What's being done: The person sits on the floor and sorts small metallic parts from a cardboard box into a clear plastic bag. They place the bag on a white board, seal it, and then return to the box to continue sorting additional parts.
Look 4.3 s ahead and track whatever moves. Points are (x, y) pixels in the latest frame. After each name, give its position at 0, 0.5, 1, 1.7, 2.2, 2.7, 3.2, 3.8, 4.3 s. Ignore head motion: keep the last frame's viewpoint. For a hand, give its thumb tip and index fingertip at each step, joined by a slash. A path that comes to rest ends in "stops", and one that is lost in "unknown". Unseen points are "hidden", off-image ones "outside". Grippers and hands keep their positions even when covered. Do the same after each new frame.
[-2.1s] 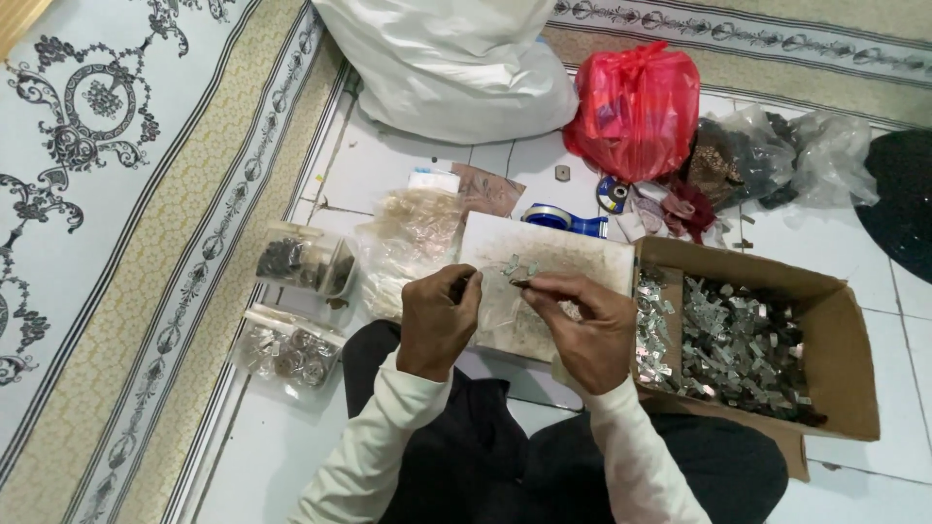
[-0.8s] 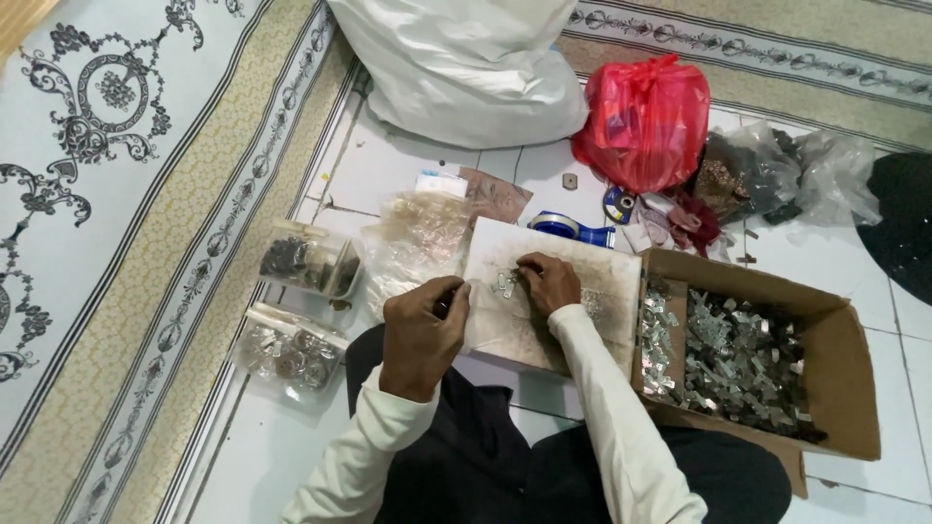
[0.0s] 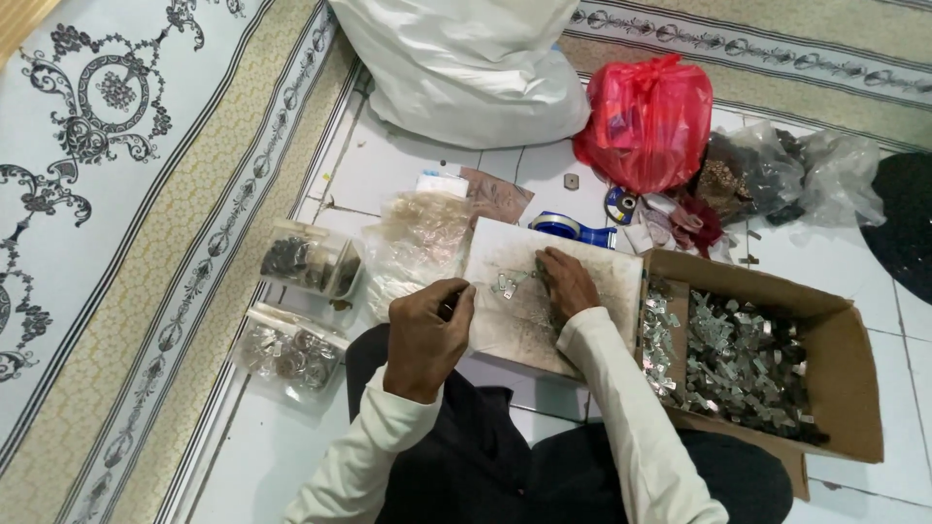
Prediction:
right hand: (550, 276)/(536, 254) (539, 285)/(533, 273) (554, 281)/(549, 276) (519, 294)/(515, 283) (506, 294)/(511, 268) (528, 293)/(528, 280) (524, 289)/(527, 281) (559, 264)/(553, 255) (512, 314)/(497, 311)

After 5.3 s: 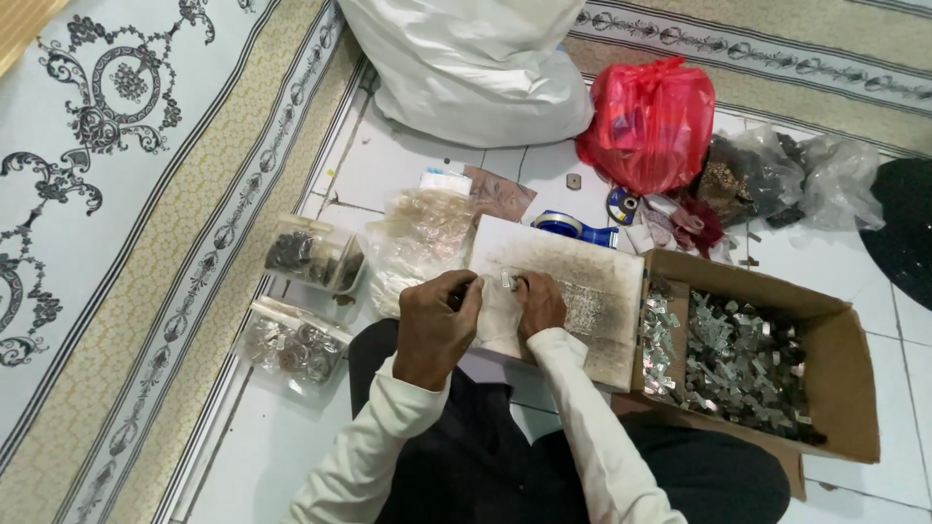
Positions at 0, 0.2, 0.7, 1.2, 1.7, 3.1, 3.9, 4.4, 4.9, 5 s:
clear plastic bag: (499, 311) (496, 311) (496, 312) (507, 311) (503, 314) (510, 319) (547, 324) (575, 308) (594, 299) (594, 306)
small silver metal parts: (510, 279) (513, 282) (513, 280) (555, 262) (539, 264) (518, 301) hidden hidden hidden hidden
left hand: (479, 280)/(480, 282) (476, 283)/(476, 282) (478, 283)/(479, 284) (484, 282)/(485, 283) (480, 282)/(482, 285) (490, 283)/(489, 283) (535, 323)/(539, 302) (546, 319)/(557, 259) (566, 268)/(579, 263) (561, 271)/(574, 268)
right hand: (519, 281)/(521, 281) (514, 282)/(518, 280) (513, 287)/(519, 282) (555, 265)/(553, 258) (540, 264)/(536, 251) (538, 300)/(516, 299) (567, 325)/(575, 322) (603, 308)/(614, 301) (620, 318)/(664, 237) (631, 286)/(643, 273)

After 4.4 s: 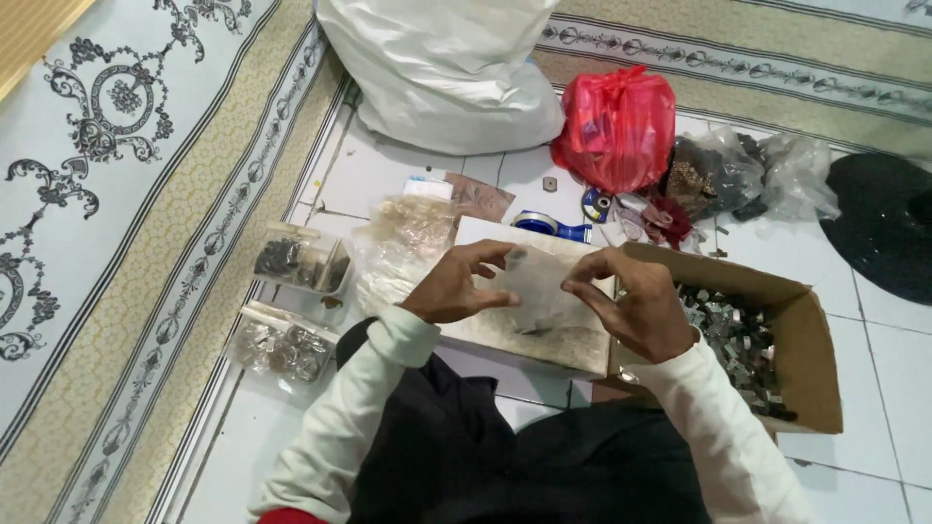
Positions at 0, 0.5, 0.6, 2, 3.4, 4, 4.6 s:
clear plastic bag: (540, 290) (555, 279) (556, 286) (528, 305) (522, 310) (523, 306) (525, 300)
left hand: (516, 302)/(524, 247) (529, 251)/(541, 247) (525, 254)/(537, 252) (478, 334)/(516, 302) (490, 350)/(501, 339) (494, 347)/(499, 342) (505, 327)/(500, 319)
right hand: (564, 286)/(573, 279) (577, 293)/(614, 219) (589, 266)/(599, 253) (570, 321)/(548, 292) (535, 364)/(532, 345) (534, 362)/(537, 337) (545, 328)/(557, 308)

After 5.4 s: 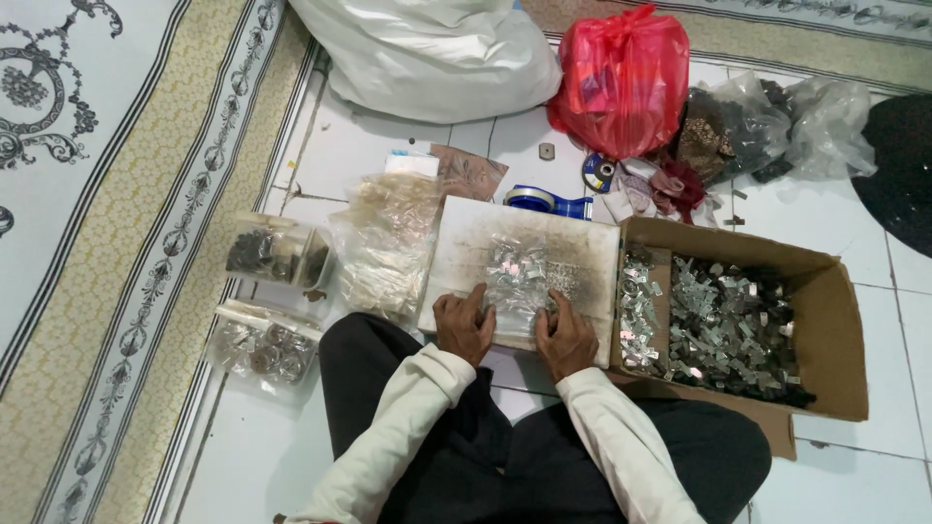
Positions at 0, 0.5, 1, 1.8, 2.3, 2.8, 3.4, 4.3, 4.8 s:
left hand: (491, 307)/(485, 286) (491, 311)/(497, 309) (501, 338)/(503, 321) (499, 323)/(495, 322) (500, 315)/(488, 316) (496, 325)/(491, 323) (498, 315)/(496, 314) (500, 312)/(497, 313) (492, 305)/(497, 293)
right hand: (543, 312)/(549, 291) (539, 318)/(536, 306) (535, 321)/(537, 304) (530, 330)/(523, 313) (531, 321)/(530, 310) (528, 331)/(526, 320) (526, 326)/(526, 314) (535, 314)/(530, 309) (531, 304)/(534, 303)

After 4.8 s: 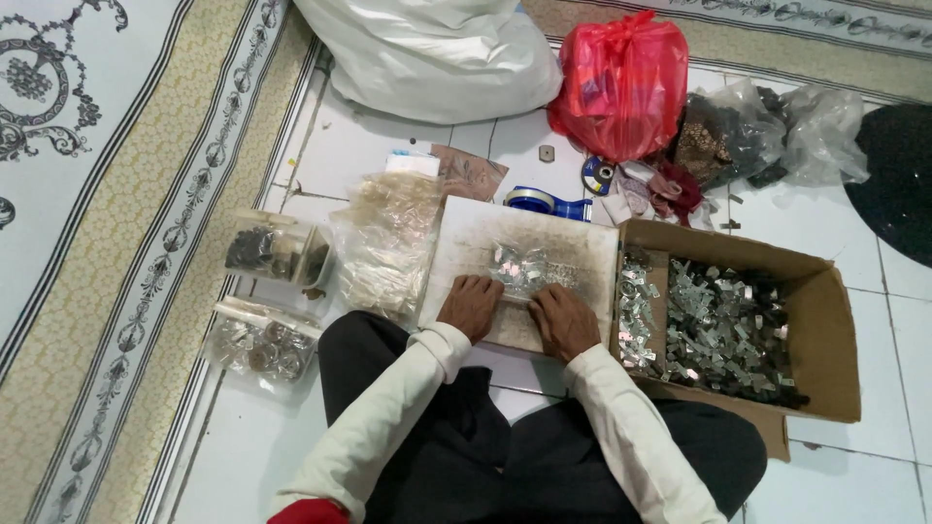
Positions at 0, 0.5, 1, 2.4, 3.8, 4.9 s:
left hand: (491, 304)/(497, 292) (502, 283)/(495, 275) (518, 315)/(525, 290) stops
right hand: (531, 303)/(533, 303) (532, 296)/(538, 290) (532, 293)/(540, 288) (592, 216)/(584, 207) (591, 207)/(607, 219) (587, 215)/(611, 201)

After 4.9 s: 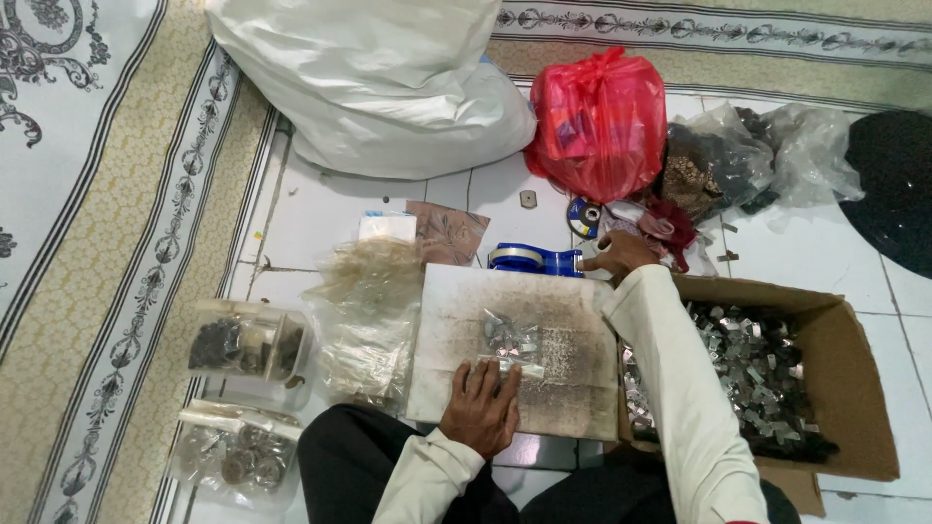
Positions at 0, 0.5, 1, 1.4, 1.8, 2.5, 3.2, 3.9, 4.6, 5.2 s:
clear plastic bag: (511, 345) (511, 346) (492, 346) (491, 348) (494, 346) (510, 357) (539, 343) (501, 374) (211, 447) (214, 458)
strip of clear tape: (585, 263) (609, 228) (500, 338) (499, 340) (503, 337) hidden hidden hidden hidden hidden
left hand: (516, 402)/(517, 366) (514, 401)/(515, 366) (512, 401)/(513, 373) (513, 404)/(506, 385) (514, 406)/(502, 405) (512, 404)/(514, 377) (520, 344)/(519, 308) (496, 365)/(486, 367) (214, 446)/(195, 445) (327, 444)/(311, 429)
right hand: (577, 267)/(600, 246) (601, 223)/(616, 200) (515, 362)/(506, 333) (515, 354)/(494, 323) (514, 338)/(504, 312) (541, 317)/(551, 296) (529, 368)/(551, 359) (515, 379)/(527, 361) (237, 430)/(232, 418) (324, 439)/(313, 422)

